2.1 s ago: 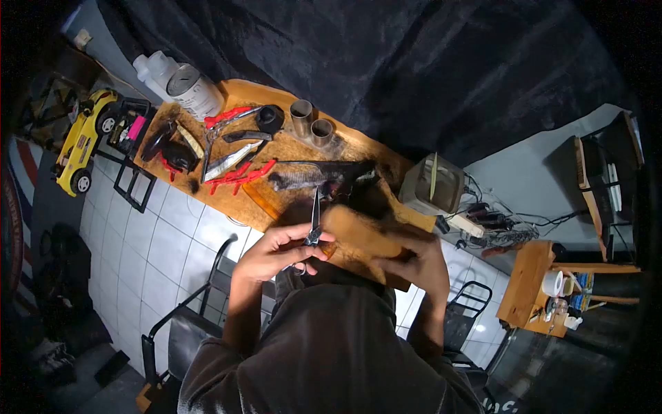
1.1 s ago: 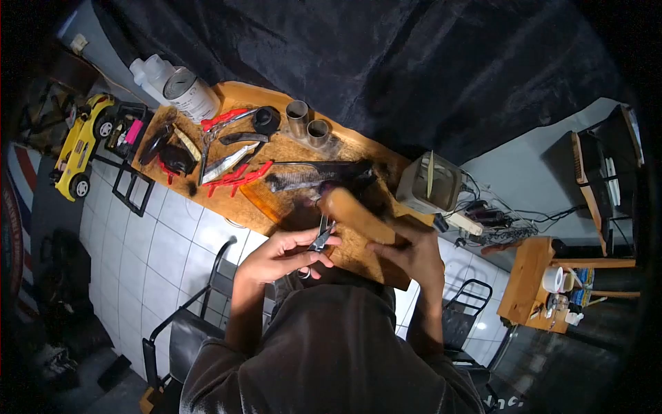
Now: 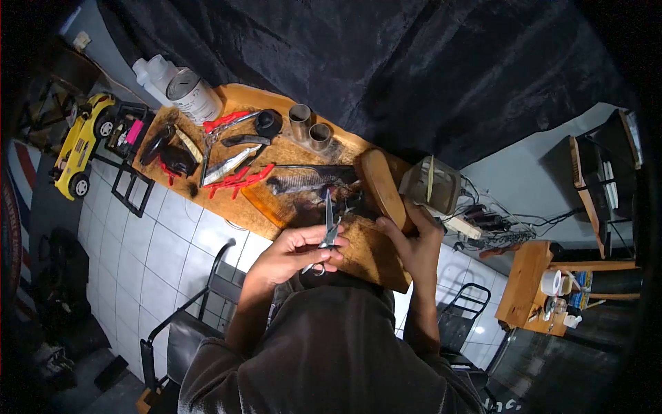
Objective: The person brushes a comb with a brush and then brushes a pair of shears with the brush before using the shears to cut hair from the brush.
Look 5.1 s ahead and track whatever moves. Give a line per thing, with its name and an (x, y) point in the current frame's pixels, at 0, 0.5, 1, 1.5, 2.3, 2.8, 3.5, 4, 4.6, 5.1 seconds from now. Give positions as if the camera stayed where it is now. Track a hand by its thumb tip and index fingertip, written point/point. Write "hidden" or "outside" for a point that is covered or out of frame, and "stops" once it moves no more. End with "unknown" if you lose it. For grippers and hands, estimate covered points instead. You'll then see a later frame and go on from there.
barber shears with dark finger rings: (329, 237) (314, 203) (322, 210) (325, 210) (326, 215) (328, 216) (322, 228) (328, 233) (329, 235) (326, 245)
wooden bristle brush: (384, 191) (347, 262) (352, 254) (354, 251) (395, 225) (385, 218) (379, 201) (380, 196) (363, 224) (355, 235)
left hand: (329, 253)/(341, 229) (263, 188)/(321, 186) (266, 190)/(330, 197) (264, 189)/(331, 197) (324, 221)/(331, 203) (333, 235)/(332, 210) (325, 245)/(329, 212) (327, 248)/(330, 203) (323, 245)/(330, 210) (324, 249)/(334, 218)
right hand: (381, 223)/(401, 202) (361, 282)/(367, 250) (366, 279)/(371, 243) (364, 276)/(369, 241) (395, 265)/(401, 240) (388, 249)/(389, 233) (378, 237)/(392, 211) (382, 231)/(398, 204) (373, 254)/(381, 224) (371, 256)/(377, 229)

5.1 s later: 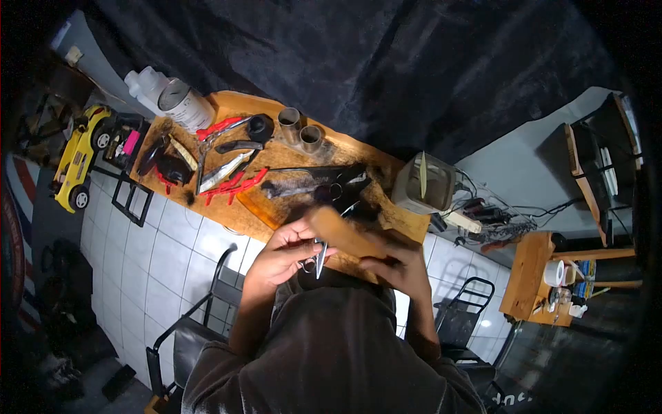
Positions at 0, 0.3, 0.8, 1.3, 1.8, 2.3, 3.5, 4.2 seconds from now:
barber shears with dark finger rings: (321, 246) (323, 230) (312, 232) (319, 221) (314, 232) (306, 234) (322, 214) (322, 244)
wooden bristle brush: (350, 235) (376, 196) (351, 228) (359, 221) (355, 233) (349, 242) (346, 252) (353, 239)
left hand: (319, 251)/(329, 219) (314, 241)/(326, 211) (274, 186)/(320, 190) (276, 188)/(322, 193) (277, 188)/(319, 192) (277, 192)/(316, 195) (269, 188)/(323, 197) (280, 191)/(327, 199)
right hand: (366, 256)/(371, 228) (383, 229)/(395, 202) (361, 263)/(365, 229) (371, 254)/(377, 225) (370, 268)/(370, 237) (367, 270)/(365, 240) stops

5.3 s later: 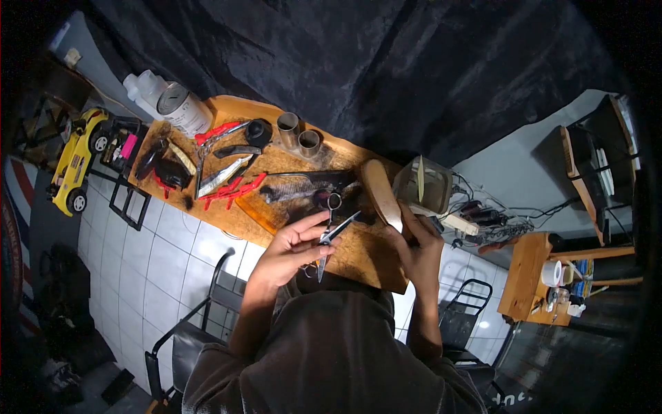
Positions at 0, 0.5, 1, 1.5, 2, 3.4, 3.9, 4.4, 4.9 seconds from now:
barber shears with dark finger rings: (326, 238) (328, 237) (326, 241) (326, 239) (322, 232) (324, 232) (338, 241) (341, 255) (336, 253)
wooden bristle brush: (382, 198) (376, 216) (364, 244) (366, 232) (350, 223) (378, 204) (368, 205) stops
left hand: (327, 252)/(329, 213) (327, 242)/(337, 214) (338, 256)/(349, 219) (330, 260)/(340, 218) (288, 213)/(335, 205) (322, 233)/(333, 200) (338, 244)/(349, 216) (301, 216)/(347, 233) (269, 209)/(348, 222)
right hand: (387, 232)/(401, 207) (382, 250)/(390, 223) (380, 272)/(382, 244) (378, 262)/(382, 233) (362, 255)/(370, 226) (384, 245)/(378, 222) (362, 259)/(383, 226) (332, 289)/(370, 221) (339, 283)/(361, 228)

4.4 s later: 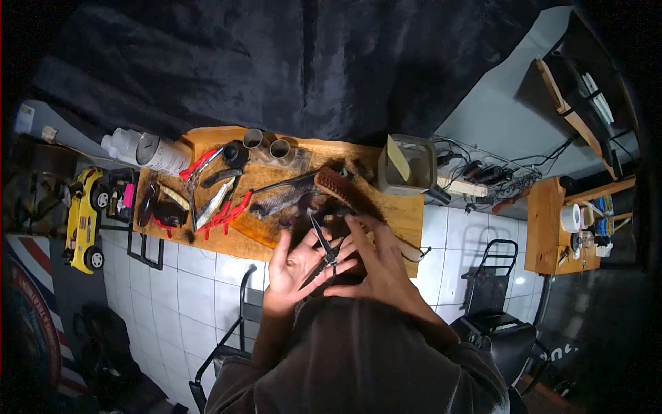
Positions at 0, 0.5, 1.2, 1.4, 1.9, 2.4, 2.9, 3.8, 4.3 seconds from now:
barber shears with dark finger rings: (330, 257) (325, 255) (323, 239) (317, 233) (300, 246) (308, 259) (327, 280) (336, 268) (336, 280)
left hand: (282, 228)/(330, 234) (251, 228)/(331, 222) (263, 220)/(334, 214) (256, 221)/(327, 220) (215, 229)/(268, 192) (227, 222)/(284, 192) (267, 210)/(328, 198) (298, 240)/(306, 228) (318, 246)/(327, 237)
right hand: (331, 291)/(349, 216) (337, 284)/(345, 225) (333, 270)/(339, 223) (338, 260)/(341, 222) (337, 258)/(332, 233) (322, 291)/(316, 259) (358, 315)/(312, 313) (378, 284)/(313, 305) (383, 275)/(333, 312)

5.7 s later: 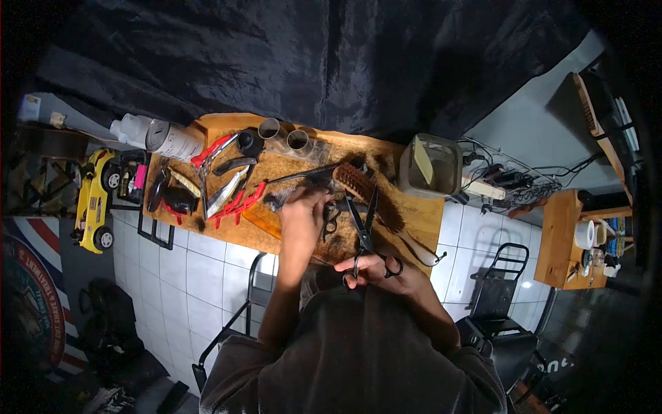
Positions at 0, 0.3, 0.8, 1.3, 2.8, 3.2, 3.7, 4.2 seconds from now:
barber shears with dark finger rings: (365, 240) (373, 237) (378, 238) (359, 242) (349, 229) (331, 241) (361, 225) (309, 243)
left hand: (324, 198)/(323, 189) (305, 199)/(306, 188) (332, 226)/(335, 205) (271, 200)/(279, 183) (327, 248)/(334, 218) (325, 243)/(320, 225) (318, 250)/(318, 234) (298, 254)/(313, 249)
right hand: (398, 259)/(335, 269) (403, 257)/(342, 266) (396, 265)/(349, 262) (352, 284)/(343, 262) (337, 233)/(344, 220) (325, 245)/(331, 229) (327, 247)/(339, 231) (304, 259)/(306, 242)

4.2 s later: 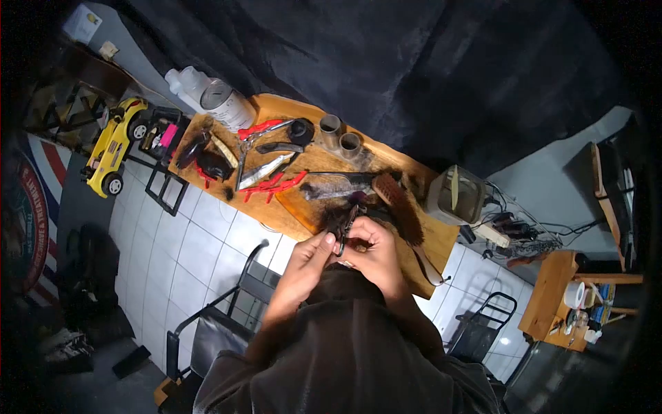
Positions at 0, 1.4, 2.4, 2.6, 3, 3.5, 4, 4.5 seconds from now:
barber shears with dark finger rings: (342, 234) (288, 200) (285, 205) (289, 201) (289, 204) (288, 198) (291, 203) (286, 198)
left hand: (330, 241)/(343, 241) (270, 171)/(272, 163) (268, 172)/(268, 164) (270, 166)/(268, 159) (265, 156)/(265, 146) (273, 170)/(273, 161) (270, 160)/(271, 154) (276, 173)/(275, 167)
right hand: (335, 247)/(340, 232) (257, 233)/(280, 215) (266, 226)/(279, 220) (272, 225)/(281, 225) (273, 230)/(279, 224) (270, 225)/(277, 222) (274, 230)/(279, 225) (269, 228)/(275, 224)

